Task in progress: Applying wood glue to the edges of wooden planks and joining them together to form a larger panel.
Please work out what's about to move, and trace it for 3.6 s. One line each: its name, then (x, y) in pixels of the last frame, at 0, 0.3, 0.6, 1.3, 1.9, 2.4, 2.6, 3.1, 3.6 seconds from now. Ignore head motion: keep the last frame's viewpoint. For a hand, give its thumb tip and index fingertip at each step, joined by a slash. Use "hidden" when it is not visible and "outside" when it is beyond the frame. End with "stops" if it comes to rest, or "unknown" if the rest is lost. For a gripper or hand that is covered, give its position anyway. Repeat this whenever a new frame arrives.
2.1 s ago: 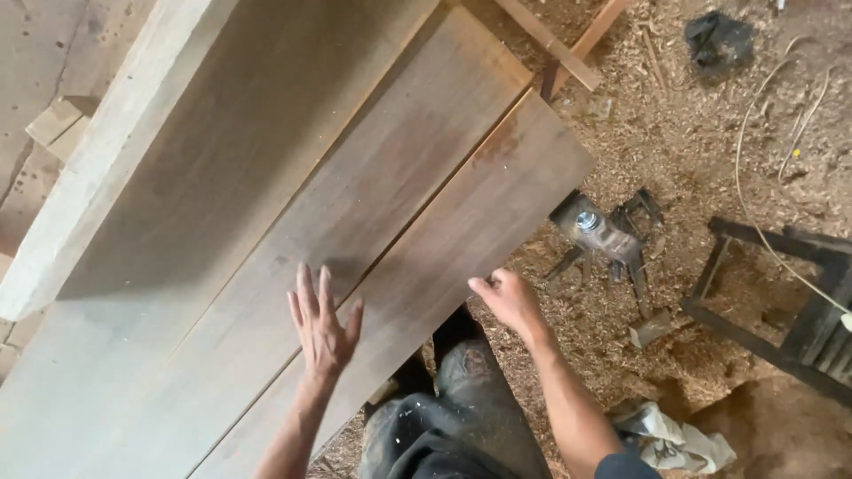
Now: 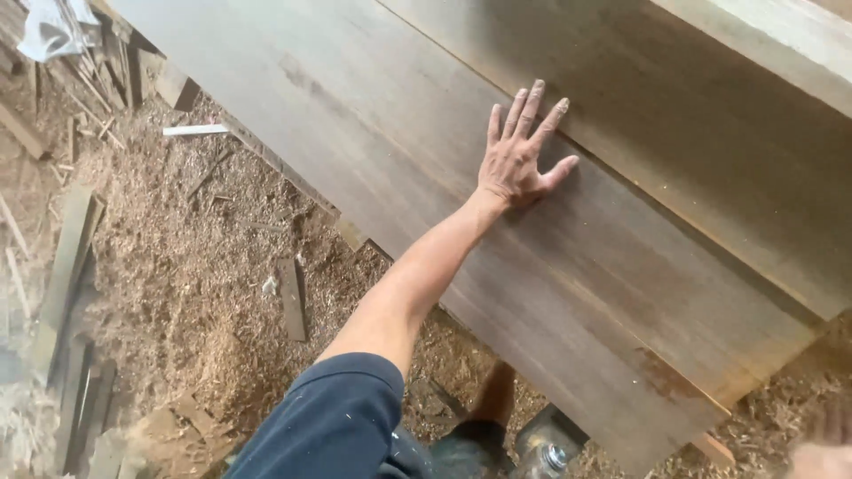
narrow wooden plank with dark knot: (339, 166) (339, 166) (339, 166) (339, 166) (339, 166) (339, 166) (339, 166) (339, 166) (243, 93)
wooden plank with orange-stained end: (406, 93) (406, 93) (406, 93) (468, 181) (463, 117) stops
left hand: (576, 167)/(565, 107) (566, 173)/(563, 119) (577, 159)/(566, 104) (566, 159)/(565, 108) (536, 220)/(521, 163) (524, 220)/(511, 170) (527, 223)/(519, 172) (285, 154)/(255, 144) (228, 83)/(229, 102)

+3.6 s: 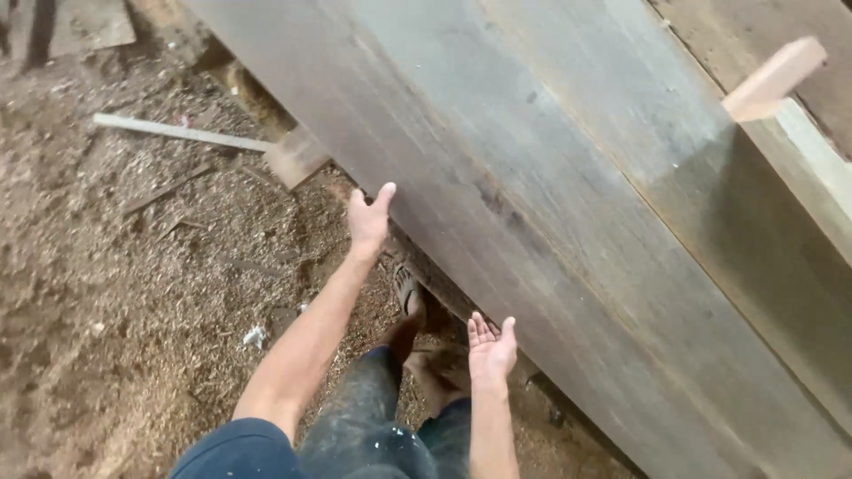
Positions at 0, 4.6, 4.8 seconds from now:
white glue bottle with red cap: hidden outside (370, 57)
left hand: (392, 184)/(358, 189) outside (339, 85)/(394, 68)
right hand: (515, 318)/(489, 321) (410, 141)/(413, 150) (400, 37)/(401, 53)

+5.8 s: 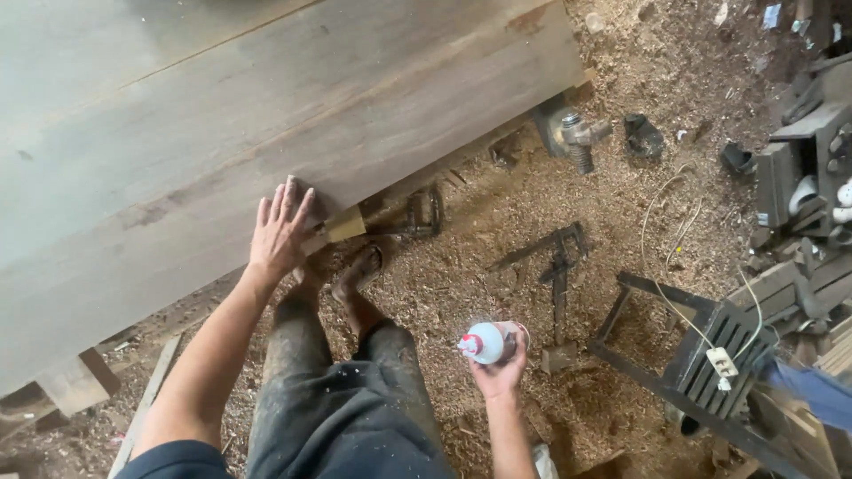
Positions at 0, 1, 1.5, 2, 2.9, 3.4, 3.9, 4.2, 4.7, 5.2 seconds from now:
narrow wooden plank with dark knot: (200, 233) (184, 244) (200, 275) (100, 295) stops
wooden plank with orange-stained end: (166, 133) (166, 133) (166, 133) (222, 129) (126, 198) (25, 182) stops
wide gray-brown wooden plank: (120, 40) (120, 40) (120, 40) (120, 40) (120, 40) (108, 67) (117, 128) (26, 115) outside (63, 84)
white glue bottle with red cap: (493, 342) (450, 269) (455, 259) (499, 231) (505, 147) (360, 180) (362, 118) outside outside outside
left hand: (322, 245)/(312, 188) (237, 251)/(240, 196) (270, 277)/(257, 229) (244, 164)/(227, 82) (232, 130)/(223, 79) (117, 63)/(116, 5) (115, 94)/(113, 70) (19, 47)/(6, 24) outside outside/(8, 25)
right hand: (522, 333)/(504, 327) (479, 246)/(463, 263) (484, 234)/(471, 252) (523, 211)/(502, 222) (534, 126)/(507, 125) (380, 160)/(370, 147) (352, 87)/(361, 53) outside outside outside

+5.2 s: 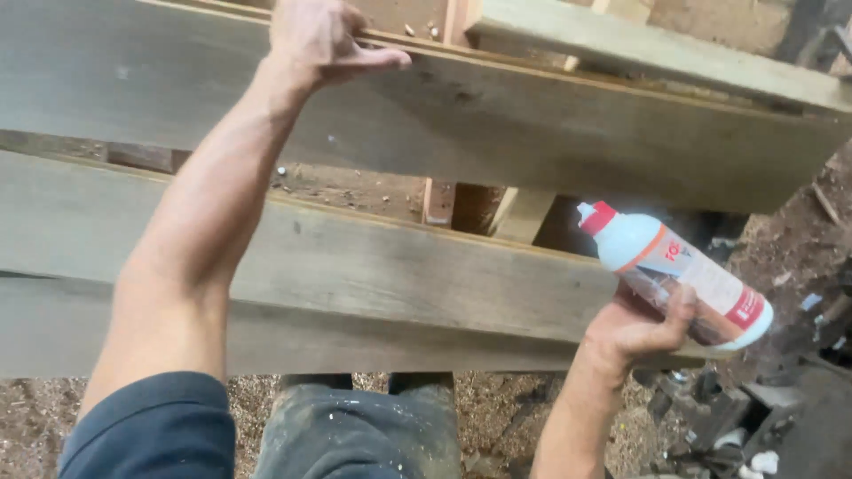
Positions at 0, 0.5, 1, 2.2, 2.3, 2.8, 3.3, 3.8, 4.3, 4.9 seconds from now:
wide gray-brown wooden plank: (333, 106) (310, 128) (300, 116) stops
white glue bottle with red cap: (679, 279) (631, 112) (506, 22) (452, 8) (452, 8) (467, 19) (448, 15) (458, 4) (468, 20) (500, 24)
left hand: (410, 57)/(346, 60) (420, 116)/(373, 106) (511, 52)/outside (474, 29)/outside (474, 30)/outside (481, 45)/(466, 5) (472, 40)/outside (287, 35)/outside (286, 39)/(234, 1) (286, 41)/(247, 8)
right hand: (687, 297)/(721, 275) (632, 125)/(654, 106) (495, 34)/(525, 4) (412, 15)/outside (410, 15)/outside (422, 27)/(440, 2) (420, 26)/outside (422, 20)/outside (434, 34)/(463, 16) (459, 43)/(487, 10)

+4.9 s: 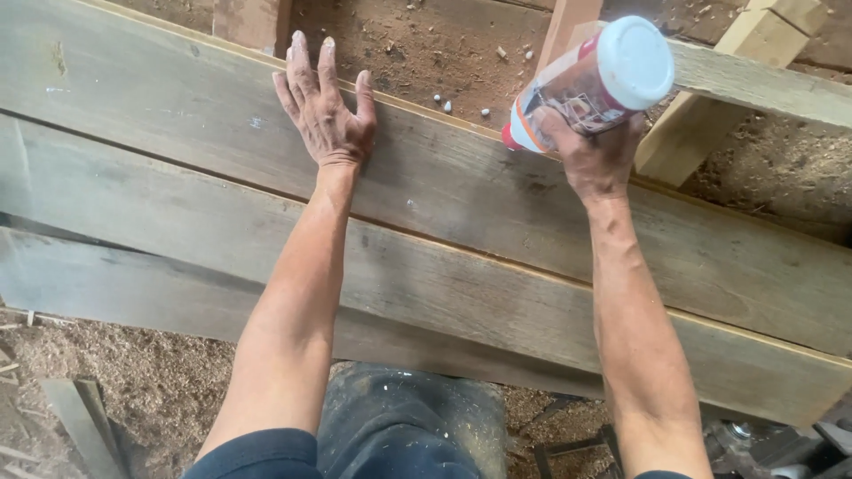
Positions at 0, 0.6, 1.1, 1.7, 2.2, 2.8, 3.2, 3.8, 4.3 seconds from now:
wide gray-brown wooden plank: (333, 144) (333, 144) (333, 144) (333, 144) (333, 144) (419, 176) (420, 248) (419, 249) (429, 236)
white glue bottle with red cap: (590, 90) (609, 92) (649, 117) (808, 176) outside outside (829, 454) outside outside
left hand: (364, 72)/(329, 38) (593, 140)/(562, 14) (690, 145)/(691, 62) outside unknown
right hand: (540, 109)/(578, 70) (575, 106)/(601, 80) (604, 122)/(634, 115) (750, 164)/(767, 196) outside (851, 252)/outside (812, 414)/(844, 432) outside outside

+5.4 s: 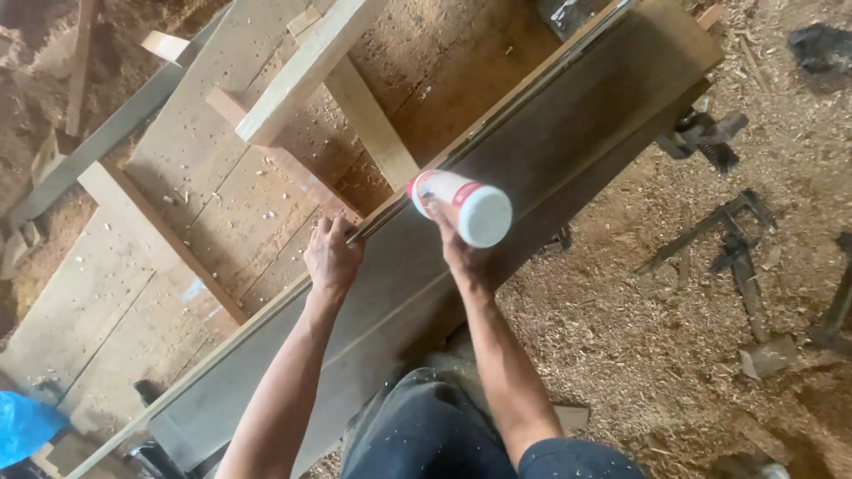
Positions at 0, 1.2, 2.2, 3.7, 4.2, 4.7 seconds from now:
wide gray-brown wooden plank: (317, 273) (327, 260) (313, 274) (301, 264) (289, 271) (285, 278)
white glue bottle with red cap: (459, 204) outside (442, 213) (528, 85) (407, 174) (433, 154)
left hand: (362, 234)/(351, 231) (367, 242)/(352, 234) (361, 241)/(348, 234) (286, 267)/(279, 267) (281, 264)/(276, 259) (289, 263)/(284, 253)
right hand: (435, 197)/(475, 183) outside (418, 209)/(448, 197) (505, 80)/(562, 68) (379, 171)/(404, 153) (400, 170)/(419, 152)

